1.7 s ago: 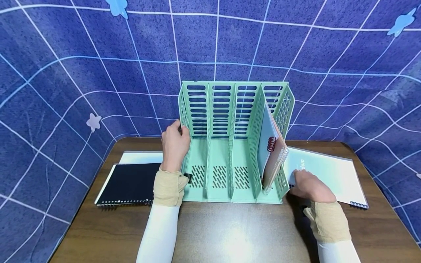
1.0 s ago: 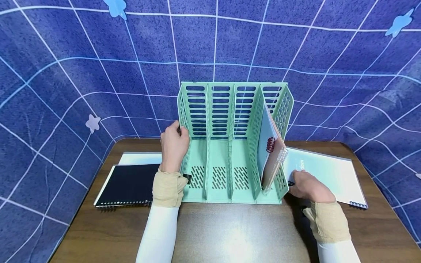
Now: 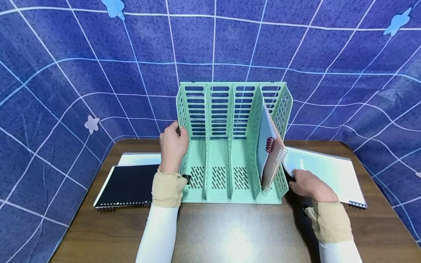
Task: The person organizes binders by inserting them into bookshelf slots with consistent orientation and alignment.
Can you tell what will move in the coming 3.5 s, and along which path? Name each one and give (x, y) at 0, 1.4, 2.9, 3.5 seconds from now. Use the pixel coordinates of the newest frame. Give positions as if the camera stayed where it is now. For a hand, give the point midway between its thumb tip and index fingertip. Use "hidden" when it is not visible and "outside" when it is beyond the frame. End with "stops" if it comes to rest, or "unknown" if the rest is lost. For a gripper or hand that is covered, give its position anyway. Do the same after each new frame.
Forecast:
translucent light-blue binder with black rings: (324, 172) (325, 162) (320, 155) (317, 151)
right hand: (289, 183) (301, 173) (323, 157) (338, 155)

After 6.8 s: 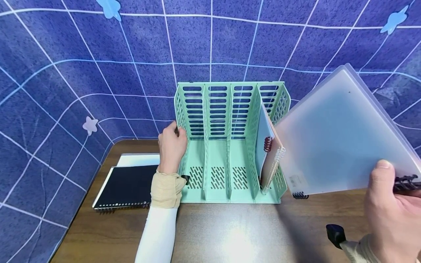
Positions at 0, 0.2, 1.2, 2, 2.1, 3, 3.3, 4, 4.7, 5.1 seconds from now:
translucent light-blue binder with black rings: (341, 137) (332, 136) (307, 134) (289, 139) (287, 139) (278, 139) (275, 138) (273, 138) stops
right hand: (378, 156) (367, 153) (328, 149) (300, 146) (297, 147) (275, 152) (271, 155) (266, 162) (265, 160) (265, 157)

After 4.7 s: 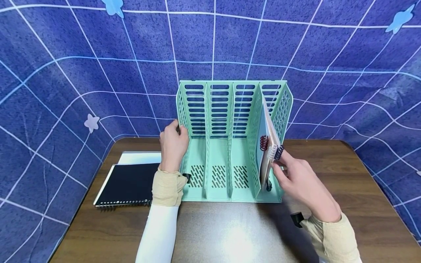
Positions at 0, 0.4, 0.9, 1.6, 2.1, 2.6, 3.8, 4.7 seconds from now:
black spiral notebook: (131, 184) (131, 184) (131, 184) (131, 184) (131, 184) (131, 184) (139, 184) (141, 186)
left hand: (178, 129) (178, 129) (178, 129) (178, 128) (178, 129) (174, 119) (144, 193) (144, 194)
right hand: (267, 159) (267, 157) (282, 148) (274, 154) stops

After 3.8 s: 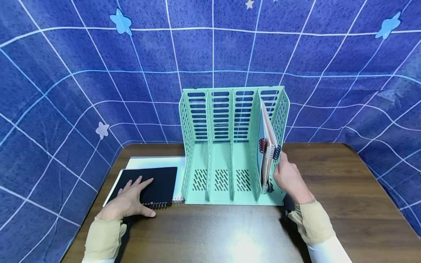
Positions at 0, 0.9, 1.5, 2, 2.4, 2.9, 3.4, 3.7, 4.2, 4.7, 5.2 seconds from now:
black spiral notebook: (145, 186) (146, 187) (144, 174) (137, 164) (129, 155) (144, 151) (171, 145) (188, 140) (213, 138) (232, 137) (241, 136)
left hand: (149, 195) (149, 196) (138, 182) (121, 168) (112, 162) (122, 172) (150, 168) (170, 162) (194, 157) (212, 155) (227, 152)

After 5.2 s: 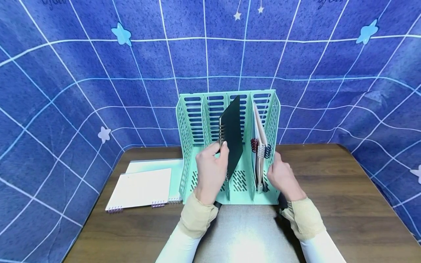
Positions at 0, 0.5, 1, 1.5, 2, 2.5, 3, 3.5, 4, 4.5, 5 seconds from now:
left hand: (220, 151) (229, 146) (227, 144) (226, 147) (227, 150) (224, 147) (224, 147) (226, 144) (216, 134) (180, 134) (169, 142)

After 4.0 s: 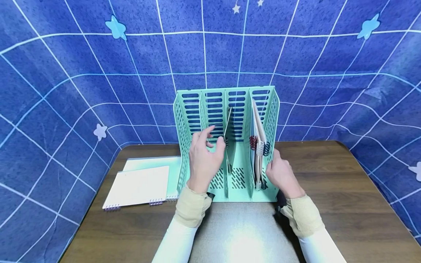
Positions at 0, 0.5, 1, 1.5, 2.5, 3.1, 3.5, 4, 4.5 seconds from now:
white binder with purple rings: (138, 186) (138, 186) (138, 186) (138, 186) (136, 181) (134, 184) (135, 182) (133, 178) (131, 176)
left hand: (214, 132) (178, 132) (167, 139) (164, 156) (164, 187) (165, 188) (165, 186) (154, 194) (155, 189)

